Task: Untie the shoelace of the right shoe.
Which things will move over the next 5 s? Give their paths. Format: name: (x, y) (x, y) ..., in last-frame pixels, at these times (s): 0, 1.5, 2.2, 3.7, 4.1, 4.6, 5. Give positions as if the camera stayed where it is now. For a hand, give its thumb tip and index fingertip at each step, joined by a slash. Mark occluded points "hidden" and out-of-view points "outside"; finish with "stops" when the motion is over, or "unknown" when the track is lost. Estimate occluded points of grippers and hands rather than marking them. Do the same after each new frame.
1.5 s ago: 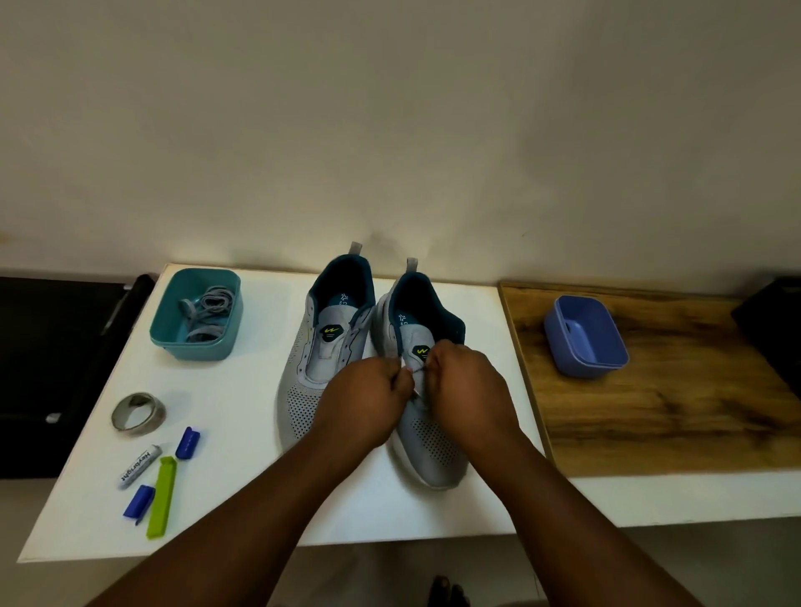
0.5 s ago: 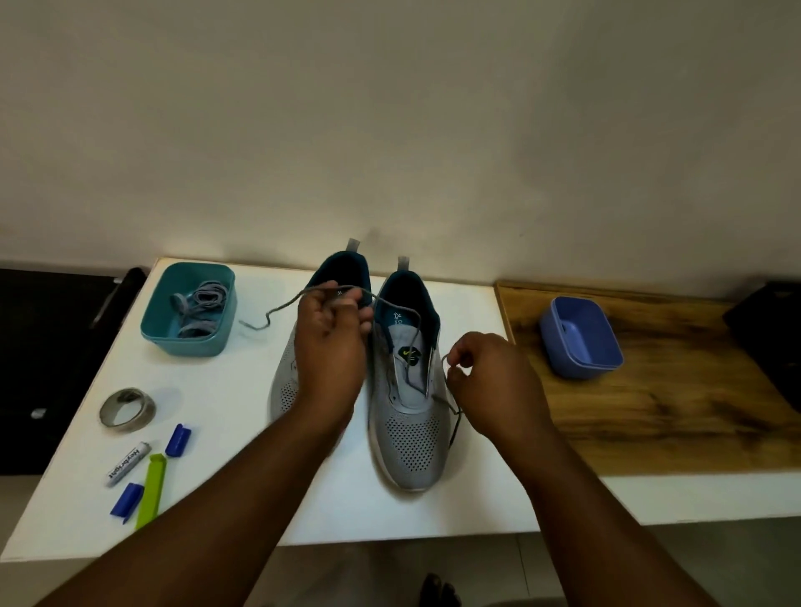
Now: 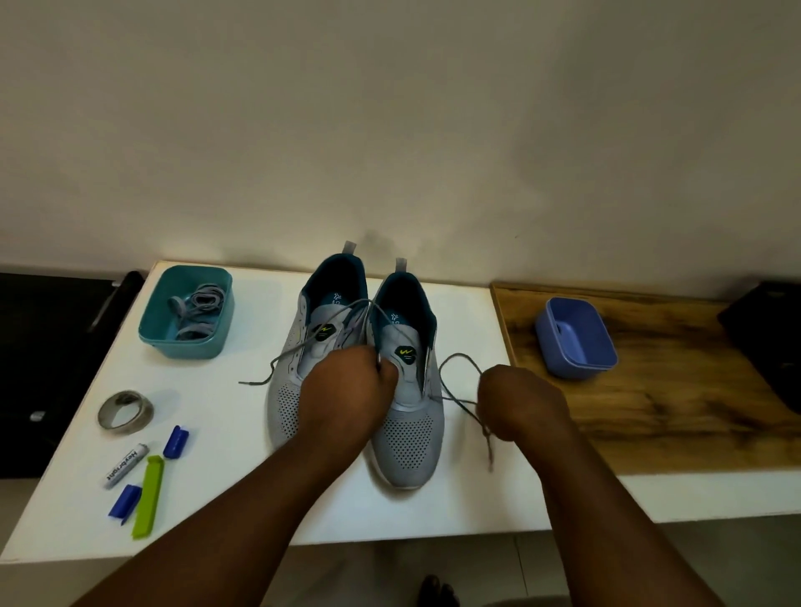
grey sneaker: (405, 382) (396, 378) (393, 381) (395, 340) stops
dark grey shoelace: (457, 398) (455, 400) (440, 368) (509, 440) (519, 440) stops
left hand: (381, 352)/(372, 380) (368, 351)/(360, 378) (369, 351)/(361, 378) (408, 350)/(393, 357) (418, 372)/(409, 357) (410, 369)/(403, 353) (405, 369)/(406, 359)
right hand: (484, 414)/(482, 402) (475, 409)/(482, 402) (423, 415)/(441, 413) (417, 375)/(416, 385) (427, 370)/(422, 375) stops

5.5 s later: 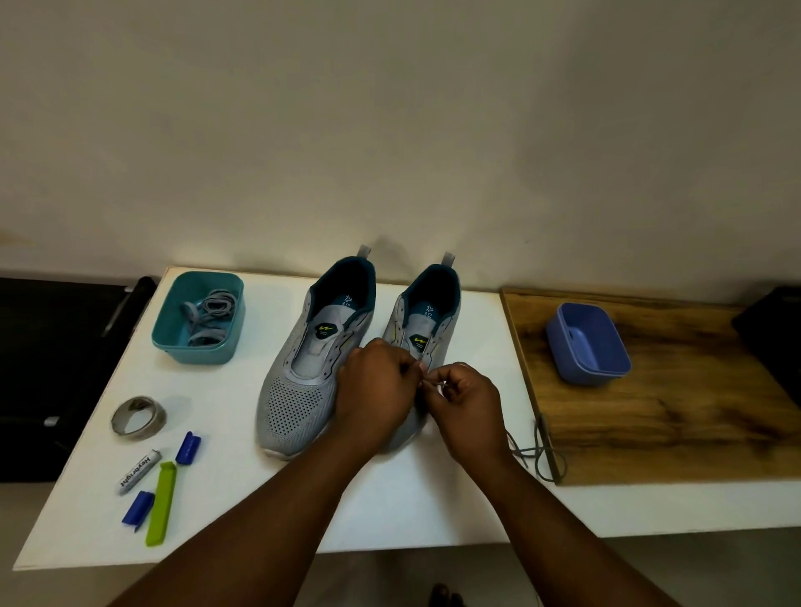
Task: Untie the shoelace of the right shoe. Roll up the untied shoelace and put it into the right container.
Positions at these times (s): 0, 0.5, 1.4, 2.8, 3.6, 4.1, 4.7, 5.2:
dark grey shoelace: (526, 451) (515, 446) (515, 448) (526, 449) (539, 445) (460, 312) hidden hidden
left hand: (418, 357)/(415, 368) (419, 362)/(411, 388) (420, 368)/(414, 387) (427, 366)/(427, 374) (442, 383)/(423, 349) (345, 228)/(340, 221) unknown
right hand: (424, 383)/(423, 386) (429, 383)/(420, 386) (433, 382)/(425, 391) (439, 374)/(441, 397) (455, 365)/(447, 357) (456, 332)/(454, 317) unknown

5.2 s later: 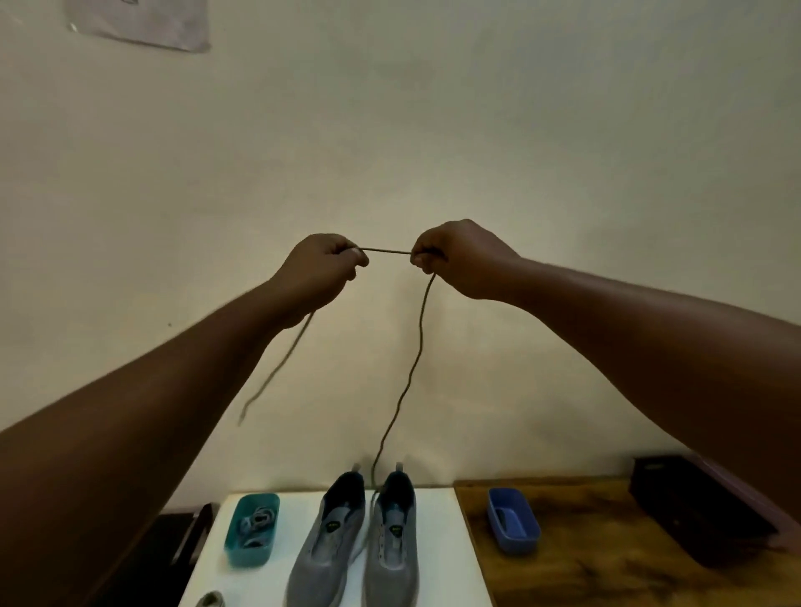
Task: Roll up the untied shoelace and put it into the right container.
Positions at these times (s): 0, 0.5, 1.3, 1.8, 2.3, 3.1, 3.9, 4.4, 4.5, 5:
dark grey shoelace: (423, 294) (423, 208) (433, 336) (384, 300) (404, 274) (363, 264) (355, 277) (379, 308) (375, 295) (360, 311)
left hand: (357, 254)/(368, 267) (346, 230)/(369, 235) (405, 243)/(430, 241) (366, 228)/(376, 211) (393, 294)/(412, 290) (356, 266)/(373, 261) (348, 283)/(365, 269) (371, 317)/(395, 299) (373, 308)/(388, 291) (361, 311)/(378, 297)
right hand: (421, 254)/(417, 263) (444, 214)/(435, 226) (415, 250)/(406, 255) (392, 324)/(381, 332) (410, 240)/(403, 254) (381, 271)/(380, 281) (370, 287)/(372, 307) (384, 275)/(378, 284) (382, 268)/(378, 277) (381, 304)/(372, 313)

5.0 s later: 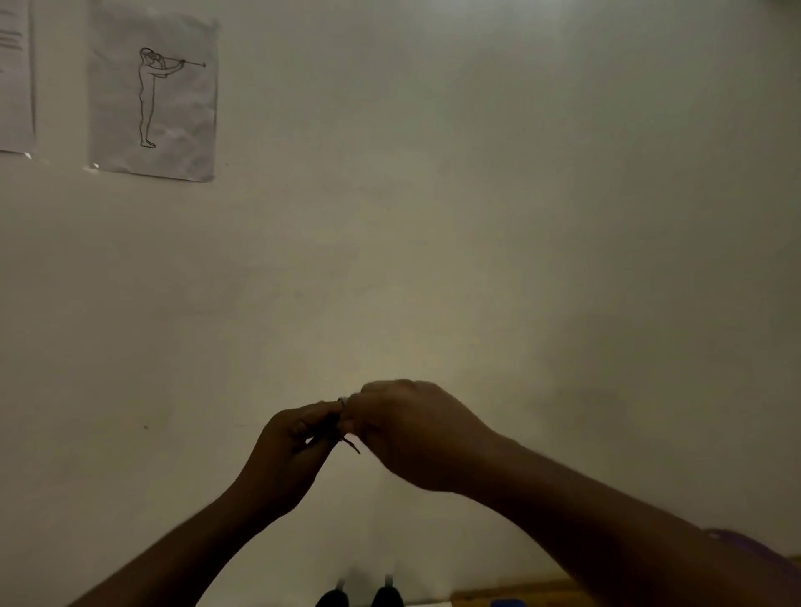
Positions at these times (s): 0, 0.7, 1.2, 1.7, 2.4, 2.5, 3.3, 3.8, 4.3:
dark grey shoelace: (340, 419) (347, 438) (342, 394) (356, 410) (376, 436) (376, 436) (362, 412) (342, 413) (352, 407)
left hand: (341, 418)/(358, 403) (347, 429)/(372, 421) (336, 404)/(352, 386) (353, 419)/(371, 405) (365, 434)/(385, 428) (369, 431)/(385, 420) (357, 424)/(378, 406) (331, 428)/(345, 407) (336, 412)/(353, 396)
right hand: (360, 413)/(352, 422) (358, 417)/(351, 424) (361, 426)/(366, 441) (359, 409)/(367, 406) (366, 417)/(362, 412) (367, 410)/(363, 408) (361, 424)/(346, 393) (351, 443)/(340, 413) (364, 432)/(355, 422)

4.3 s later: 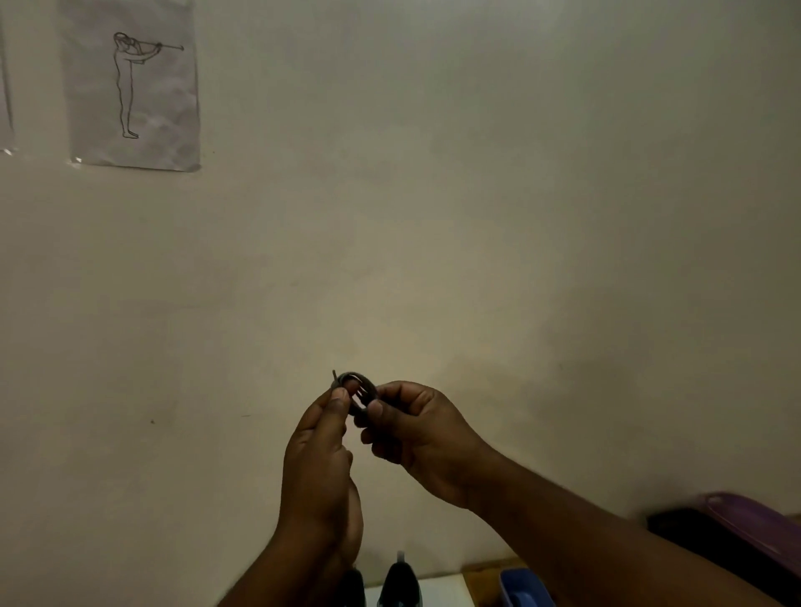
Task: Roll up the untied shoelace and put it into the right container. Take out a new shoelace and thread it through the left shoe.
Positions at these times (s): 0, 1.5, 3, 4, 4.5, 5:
grey sneaker: (399, 588) (399, 588) (399, 588) outside outside outside
grey sneaker: (353, 589) (353, 589) (353, 589) outside outside outside
dark grey shoelace: (355, 389) (445, 577) (533, 597) (541, 605) stops
left hand: (340, 395)/(356, 379) (426, 593)/(409, 564) outside outside outside (250, 531)/(199, 490)
right hand: (368, 413)/(359, 404) (456, 588)/(460, 590) (538, 598)/(555, 599) outside outside/(375, 581) (238, 522)/(265, 463)

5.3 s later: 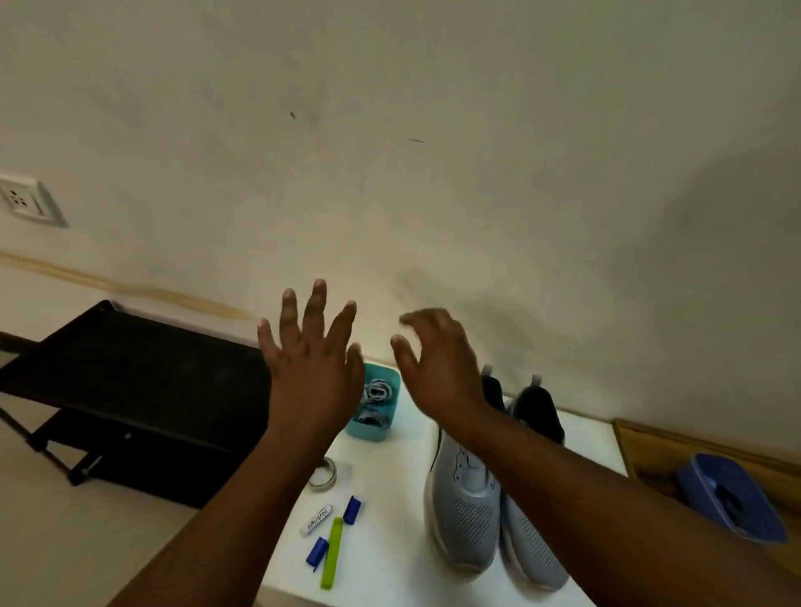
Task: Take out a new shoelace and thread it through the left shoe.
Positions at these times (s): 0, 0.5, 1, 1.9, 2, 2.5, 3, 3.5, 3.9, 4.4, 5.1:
light grey shoelace: (377, 392) (377, 392) (373, 376) (457, 69) outside outside outside outside outside (759, 223) outside
left hand: (352, 352)/(343, 309) (343, 392)/(336, 365) (337, 394)/(330, 363) (452, 187)/(382, 8) (527, 98)/outside outside outside outside (628, 192)/(619, 231) (721, 194)/(714, 239) (666, 199)/(674, 244)
right hand: (393, 344)/(400, 322) (385, 393)/(387, 374) (393, 371)/(395, 361) (472, 57)/(480, 47) outside outside outside outside outside outside outside

